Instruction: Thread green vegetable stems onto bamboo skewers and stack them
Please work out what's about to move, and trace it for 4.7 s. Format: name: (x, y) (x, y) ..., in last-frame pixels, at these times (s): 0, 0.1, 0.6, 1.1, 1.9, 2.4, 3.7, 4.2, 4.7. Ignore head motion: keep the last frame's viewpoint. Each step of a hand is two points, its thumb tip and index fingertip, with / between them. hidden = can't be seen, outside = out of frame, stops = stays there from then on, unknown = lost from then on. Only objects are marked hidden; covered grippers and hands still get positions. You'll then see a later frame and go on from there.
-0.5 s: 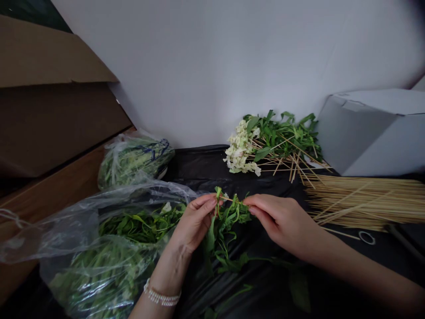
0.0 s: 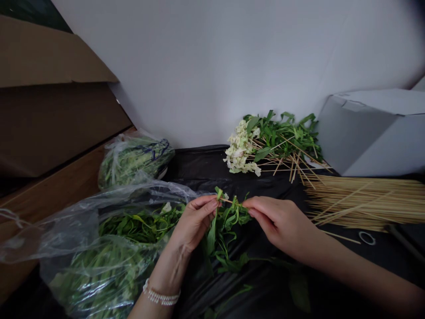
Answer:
bamboo skewer with threaded greens: (237, 206) (237, 207) (237, 209) (254, 182) (249, 185) (247, 187) (236, 205) (236, 206) (238, 201)
leafy green vegetable stem: (214, 218) (216, 218) (226, 222) hidden hidden hidden hidden hidden hidden
leafy green vegetable stem: (224, 248) (224, 248) (224, 248) (219, 237) (216, 216) (218, 207) (218, 210) (221, 210) (227, 210)
left hand: (221, 203)/(219, 198) (222, 204)/(220, 199) (230, 208)/(229, 204) (212, 215)/(214, 217) (219, 209)/(216, 208) (219, 204)/(218, 200) (220, 200)/(228, 194) (225, 203)/(231, 200) (227, 204)/(231, 203)
right hand: (253, 211)/(241, 212) (253, 212)/(241, 213) (251, 212)/(241, 213) (271, 187)/(261, 183) (267, 192)/(257, 187) (265, 194)/(255, 190) (256, 211)/(241, 208) (256, 211)/(240, 209) (258, 205)/(245, 203)

